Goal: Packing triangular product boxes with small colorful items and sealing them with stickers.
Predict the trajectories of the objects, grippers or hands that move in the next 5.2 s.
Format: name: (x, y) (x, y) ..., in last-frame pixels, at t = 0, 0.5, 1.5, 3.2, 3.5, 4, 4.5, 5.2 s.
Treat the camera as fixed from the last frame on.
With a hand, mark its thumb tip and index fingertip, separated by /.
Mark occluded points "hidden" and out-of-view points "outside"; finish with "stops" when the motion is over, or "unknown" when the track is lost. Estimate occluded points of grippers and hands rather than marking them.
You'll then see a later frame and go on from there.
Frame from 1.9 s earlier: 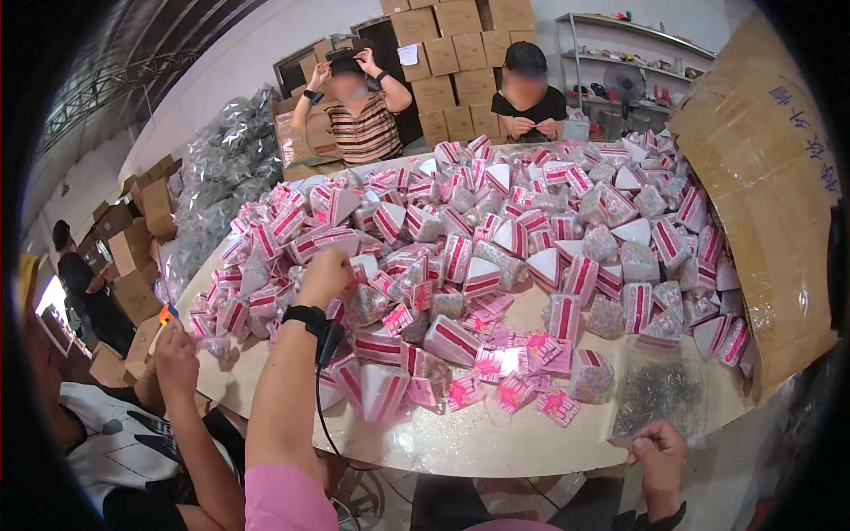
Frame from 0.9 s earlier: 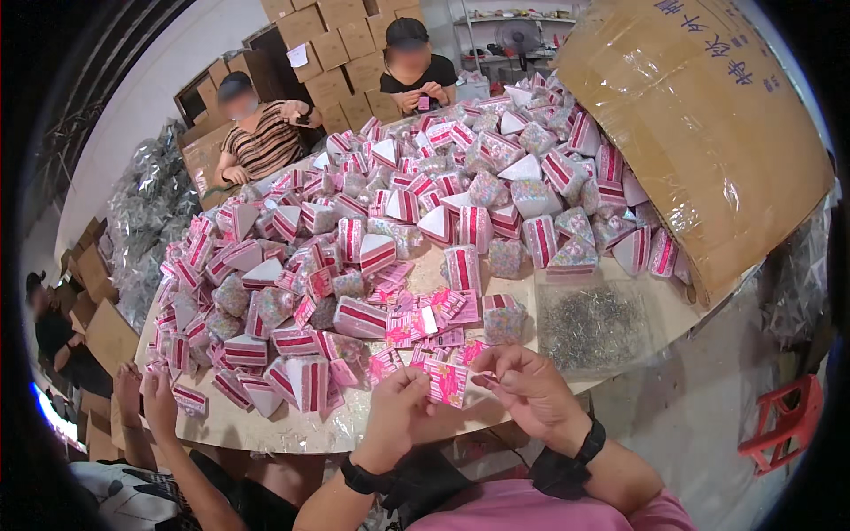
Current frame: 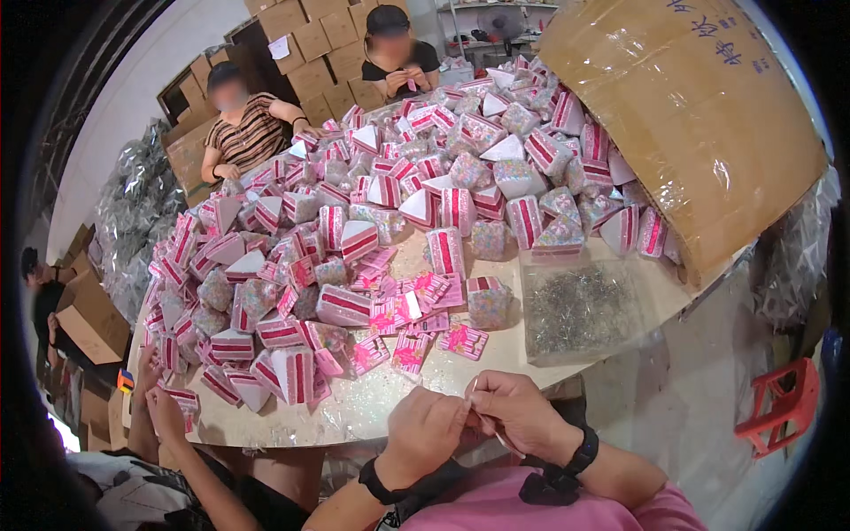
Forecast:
pink cake-slice toy with sprinkles: (489, 303) (489, 303) (489, 303) (431, 359) (432, 358) (432, 355) (442, 360) hidden
pink printed hang tag: (505, 438) (518, 455) hidden hidden hidden hidden hidden hidden
left hand: (461, 408)/(458, 403) (469, 447)/(467, 428) (474, 363)/(458, 354) (451, 382)/(416, 345) (452, 378)/(414, 344) (455, 376)/(411, 341) (454, 383)/(420, 351) (360, 354)/(352, 337)
right hand: (469, 398)/(467, 405) (478, 432)/(478, 438) (505, 403)/(504, 393) (467, 388)/(459, 375) (469, 383)/(461, 373) (472, 375)/(463, 370) (464, 380)/(464, 329) (573, 332)/(570, 319)

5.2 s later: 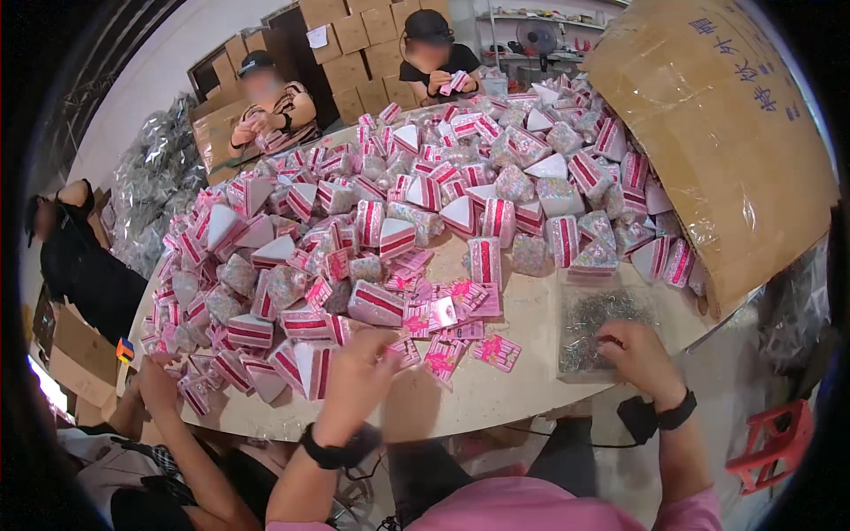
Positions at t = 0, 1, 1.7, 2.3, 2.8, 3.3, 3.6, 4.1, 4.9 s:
pink printed hang tag: (444, 358) (424, 366) (477, 356) (499, 397) (510, 393) (525, 447) (542, 447) (532, 462) hidden
left hand: (393, 354)/(385, 336) (415, 343)/(412, 349) (465, 351)/(470, 340) (488, 366)/(490, 356) (491, 385)/(491, 379) (499, 392)/(493, 366) (502, 426)/(506, 382) (478, 429)/(471, 422) (475, 383)/(467, 388)
right hand: (603, 351)/(600, 339) (631, 302)/(638, 302) (571, 336)/(572, 336) (517, 368)/(512, 367) (514, 366)/(512, 367) (496, 390)/(492, 395) (494, 406)/(495, 416) (487, 426)/(481, 431) (496, 415)/(495, 408)

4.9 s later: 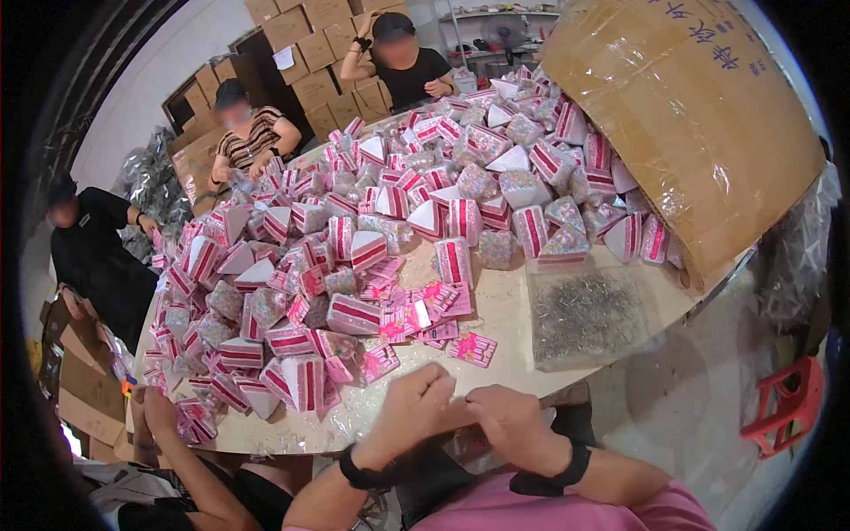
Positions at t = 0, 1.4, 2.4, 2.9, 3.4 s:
pink cake-slice toy with sprinkles: (454, 262) (447, 365) (433, 362) stops
left hand: (450, 380)/(444, 386) (429, 356)/(456, 345) (438, 388)/(434, 358) (443, 384)/(436, 357) (451, 388)/(432, 354)
right hand: (474, 410)/(473, 403) (494, 352)/(486, 350) (483, 392)/(474, 382) stops

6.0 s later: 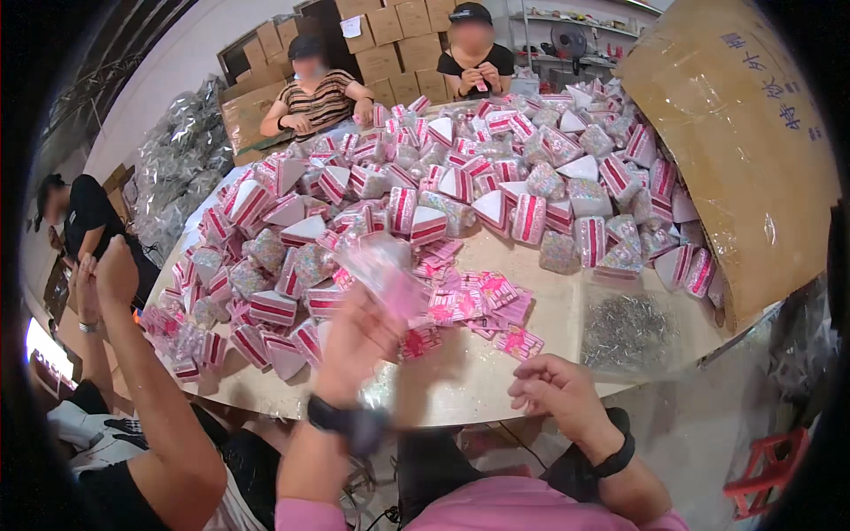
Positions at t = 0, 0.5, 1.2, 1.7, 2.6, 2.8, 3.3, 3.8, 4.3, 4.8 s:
pink printed hang tag: (420, 341) (431, 341) (430, 304) (404, 299) (378, 325) (372, 331) stops
pink printed hang tag: hidden hidden hidden hidden hidden hidden (441, 312) (485, 325) (482, 335) (480, 340)
left hand: (368, 289)/(384, 276) (427, 350)/(424, 326) (416, 302)/(423, 295) (397, 308)/(380, 289) (427, 351)/(435, 319) (447, 336)/(449, 297) (456, 323)/(444, 301) (469, 340)/(463, 321) (471, 352)/(463, 329) (473, 356)/(465, 333)
right hand: (529, 382)/(520, 370) (638, 349)/(634, 336) (658, 312)/(658, 314) (660, 313)/(661, 313) (658, 317)/(666, 313) (655, 318)/(663, 313) (659, 311)/(663, 309) (657, 316)/(657, 312) (658, 319)/(649, 299) (659, 321)/(641, 294)

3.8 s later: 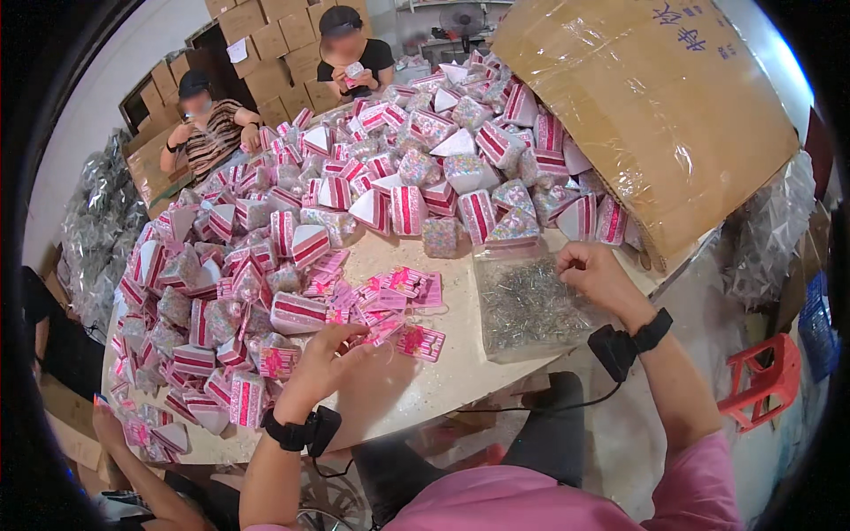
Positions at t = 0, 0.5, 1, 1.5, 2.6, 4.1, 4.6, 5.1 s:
pink printed hang tag: (381, 331) (381, 342) (379, 347) (380, 349) (384, 349) (383, 350) (396, 368) (425, 388)
left hand: (368, 350)/(361, 331) (373, 361)/(362, 339) (375, 366)/(365, 343) (372, 367)/(365, 343) (375, 368)/(365, 345) (385, 366)/(364, 333) (409, 385)/(377, 356) (422, 399)/(394, 372)
right hand: (566, 277)/(566, 273) (569, 280)/(553, 262) (569, 283)/(542, 260) (558, 288)/(546, 274) (551, 265)/(548, 266) (415, 348)/(411, 350) (417, 347)/(410, 344) (424, 344)/(419, 344)

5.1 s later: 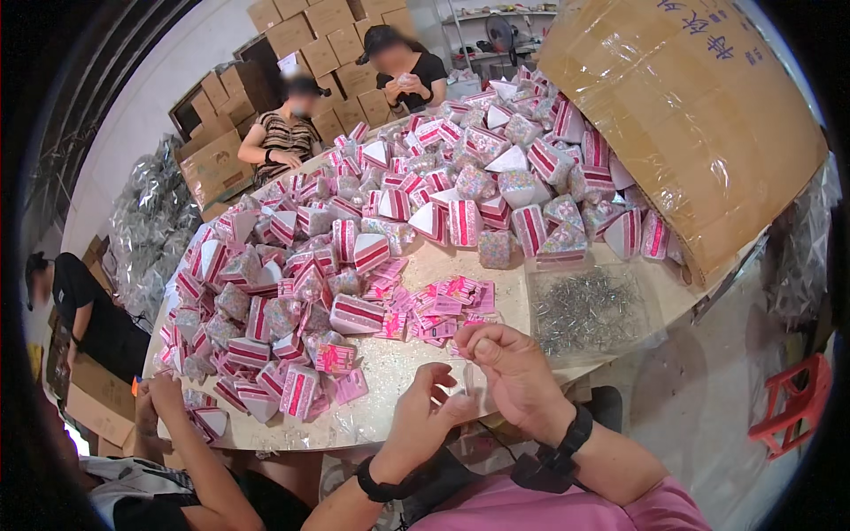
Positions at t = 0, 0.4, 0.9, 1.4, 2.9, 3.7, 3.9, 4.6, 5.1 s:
pink cake-slice toy with sprinkles: (495, 248) (495, 248) (495, 248) (495, 248) (460, 253) (418, 350) stops
pink printed hang tag: (474, 385) (465, 388) (517, 452) hidden hidden hidden hidden hidden hidden
left hand: (469, 396)/(445, 372) (450, 376)/(443, 376) (471, 438)/(475, 400) (470, 423)/(463, 427) (441, 257)/(446, 253) (440, 375)/(402, 336) (441, 376)/(404, 338) (442, 376)/(396, 337) (442, 376)/(390, 340)
right hand: (476, 344)/(471, 345) (463, 356)/(456, 360) (469, 426)/(471, 435) (471, 428)/(468, 424) (503, 419)/(499, 412) (461, 379)/(452, 362) (456, 378)/(445, 363) (462, 375)/(451, 364) (467, 375)/(457, 366)

